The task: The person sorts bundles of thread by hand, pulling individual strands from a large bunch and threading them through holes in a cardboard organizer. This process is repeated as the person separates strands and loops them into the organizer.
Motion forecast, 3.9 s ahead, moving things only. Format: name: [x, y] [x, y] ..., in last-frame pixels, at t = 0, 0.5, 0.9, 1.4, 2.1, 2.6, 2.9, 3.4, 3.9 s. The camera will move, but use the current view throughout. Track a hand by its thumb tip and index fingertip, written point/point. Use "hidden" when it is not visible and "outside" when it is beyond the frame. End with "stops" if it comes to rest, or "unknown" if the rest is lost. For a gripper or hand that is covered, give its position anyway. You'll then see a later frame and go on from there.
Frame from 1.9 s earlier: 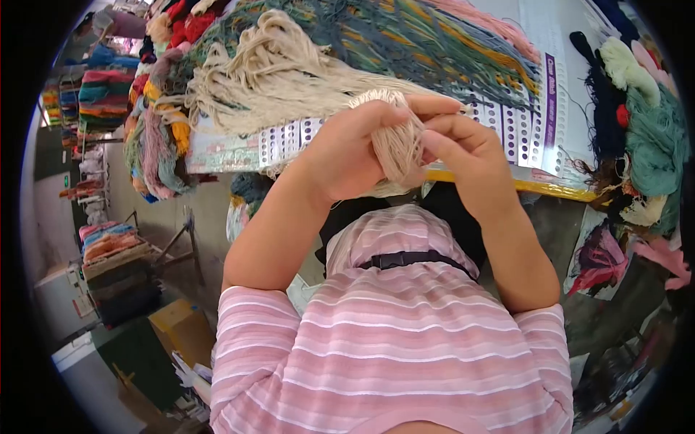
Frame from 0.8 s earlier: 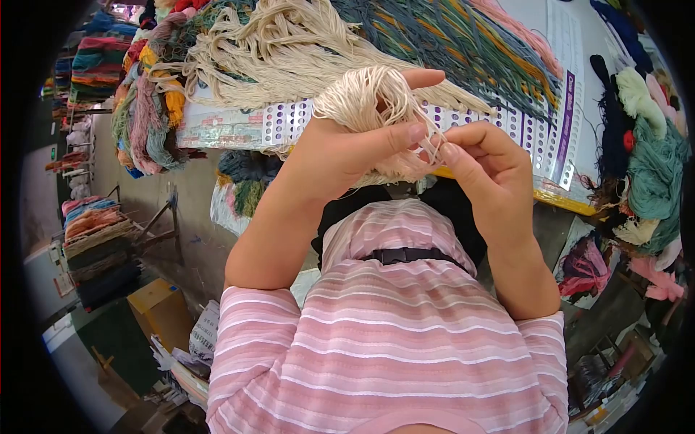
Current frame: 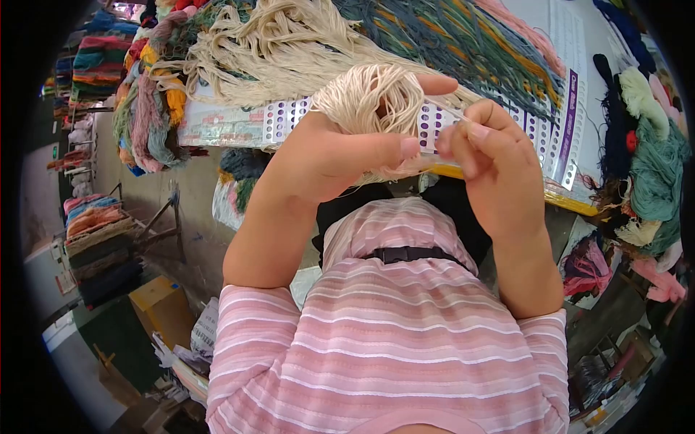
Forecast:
large cream thread bundle: [371, 100] [371, 94] [372, 94] [372, 88] [370, 83] [387, 110] [385, 115] [372, 101] [377, 98]
left hand: [428, 144]/[436, 79] [422, 127]/[426, 75] [416, 130]/[426, 74] [417, 110]/[423, 68] [412, 107]/[425, 69] [397, 94]/[428, 64] [385, 90]/[427, 65] [414, 144]/[426, 67] [396, 160]/[440, 94]
right hand: [467, 131]/[457, 126] [436, 157]/[435, 157] [444, 158]/[443, 152] [423, 150]/[416, 145] [408, 162]/[416, 140] [413, 147]/[406, 132] [416, 148]/[416, 148] [431, 152]/[433, 151] [481, 174]/[471, 169]

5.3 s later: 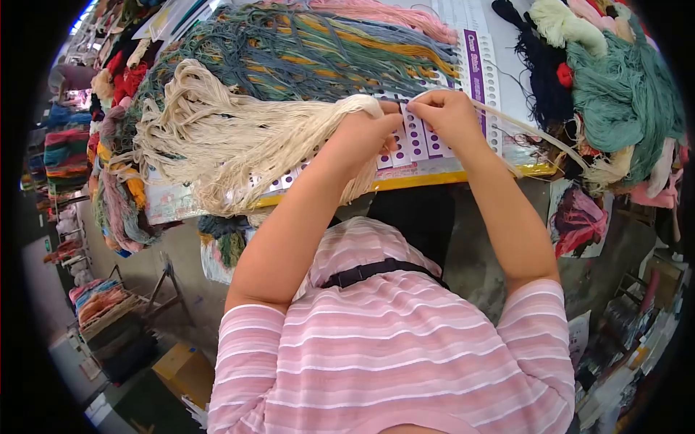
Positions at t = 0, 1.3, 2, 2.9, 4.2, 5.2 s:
large cream thread bundle: [353, 111] [324, 119] [217, 136] [245, 158] [214, 172] [216, 175]
small bunch of cream strands: [500, 117] [414, 108] [299, 91] hidden hidden hidden
left hand: [405, 118]/[409, 116] [320, 71]/[326, 70] [192, 79]/[193, 75] [246, 150]/[293, 131] [220, 173]/[265, 152] [230, 185]/[256, 130]
right hand: [415, 108]/[415, 113] [424, 113]/[423, 102] [430, 113]/[424, 90] [299, 174]/[290, 174] [266, 208]/[265, 213] [263, 206]/[263, 202]

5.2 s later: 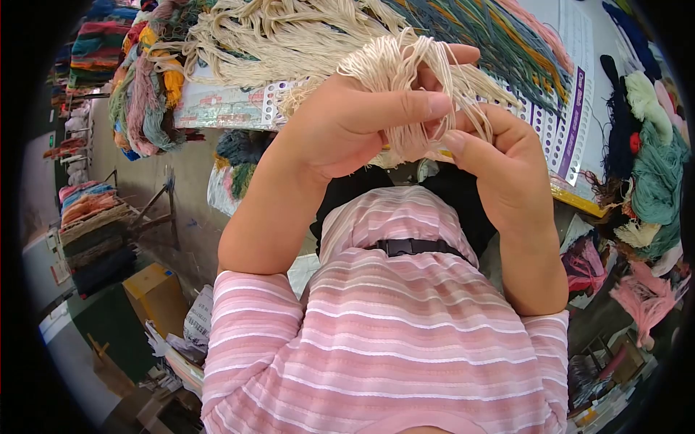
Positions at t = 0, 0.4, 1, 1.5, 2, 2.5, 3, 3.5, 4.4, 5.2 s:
large cream thread bundle: [393, 72] [390, 74] [405, 89] [389, 84] [367, 66] [250, 114] [208, 138] [511, 91] [480, 94] [523, 75]
small bunch of cream strands: hidden hidden hidden hidden [447, 84] [590, 168] [592, 280] [606, 166] [547, 123] [553, 118]
left hand: [441, 93]/[463, 54] [439, 105]/[462, 61] [426, 68]/[466, 77] [415, 63]/[461, 63] [414, 87]/[445, 51] [146, 95]/[143, 116] [102, 105]/[103, 102] [550, 125]/[541, 119] [505, 48]/[501, 53] [549, 86]/[543, 83]
right hand: [449, 137]/[442, 134] [458, 144]/[448, 137] [477, 123]/[461, 109] [425, 128]/[423, 120] [439, 118]/[432, 116] [651, 203]/[646, 206] [671, 288]/[668, 277] [558, 116]/[553, 117] [557, 134]/[557, 121] [557, 133]/[558, 121]

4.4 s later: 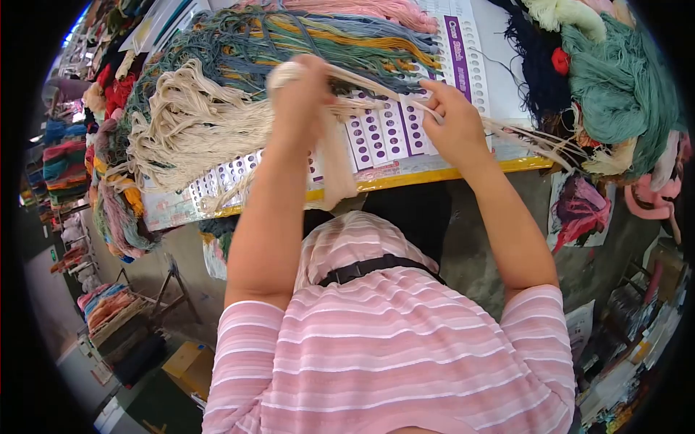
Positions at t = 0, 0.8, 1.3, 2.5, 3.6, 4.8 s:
large cream thread bundle: [320, 125] [329, 91] [214, 162] [189, 201] [184, 210] [184, 208]
small bunch of cream strands: [418, 105] [415, 99] [300, 98] hidden hidden hidden
left hand: [324, 65]/[325, 71] [370, 79]/[359, 81] [192, 96]/[200, 92] [199, 208]/[221, 177] [195, 226]/[215, 182] [174, 209]/[207, 174]
right hand: [432, 111]/[427, 97] [431, 111]/[429, 97] [419, 107]/[422, 103] [231, 215]/[230, 221] [223, 229]/[227, 227] [219, 228]/[226, 223]

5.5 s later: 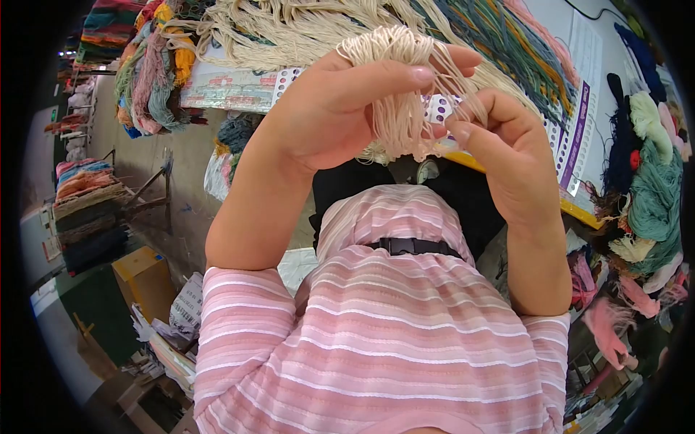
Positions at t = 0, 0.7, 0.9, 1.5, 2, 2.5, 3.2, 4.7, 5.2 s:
large cream thread bundle: [395, 71] [399, 70] [398, 69] [390, 67] [390, 55] [239, 106] [436, 110] [525, 106] [551, 99]
small bunch of cream strands: hidden hidden hidden hidden [459, 87] [587, 201] hidden [575, 140] [574, 133]
left hand: [421, 65]/[461, 63] [425, 61]/[463, 64] [424, 60]/[467, 68] [416, 54]/[458, 60] [426, 84]/[447, 57] [139, 88]/[136, 105] [434, 25]/[472, 14] [540, 62]/[543, 62] [569, 122]/[565, 118]
right hand: [456, 125]/[454, 123] [441, 116]/[433, 106] [435, 114]/[430, 104] [428, 119]/[428, 109] [449, 113]/[449, 109] [646, 250]/[643, 247] [659, 227]/[653, 208] [572, 145]/[576, 143] [574, 145]/[576, 131]

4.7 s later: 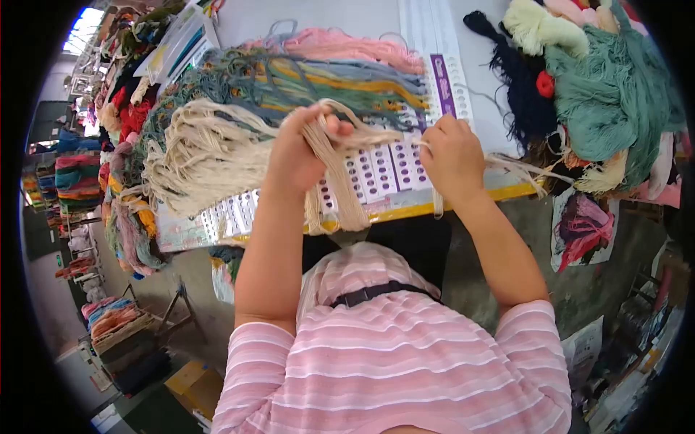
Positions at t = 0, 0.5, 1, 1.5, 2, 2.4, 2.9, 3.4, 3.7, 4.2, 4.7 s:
large cream thread bundle: [330, 163] [363, 128] [224, 165] [261, 228] [277, 238] [245, 224] [261, 237] [237, 217] [235, 219] [253, 230] [240, 224]
small bunch of cream strands: [418, 142] [419, 133] [290, 119] hidden hidden hidden hidden hidden hidden hidden hidden
left hand: [319, 113]/[329, 105] [400, 130]/[390, 132] [177, 106]/[175, 109] [264, 211]/[312, 190] [264, 223]/[314, 206] [250, 226]/[281, 209] [240, 222]/[294, 193] [246, 226]/[272, 199] [249, 227]/[268, 201] [235, 212]/[283, 193] [242, 229]/[273, 203]
right hand: [427, 144]/[432, 138] [432, 141]/[430, 124] [423, 141]/[424, 127] [307, 230]/[303, 212] [302, 252]/[302, 242] [293, 245]/[289, 241] [272, 242]/[277, 239] [282, 239]/[281, 231] [283, 239]/[282, 238] [275, 245]/[276, 226] [276, 251]/[280, 246]

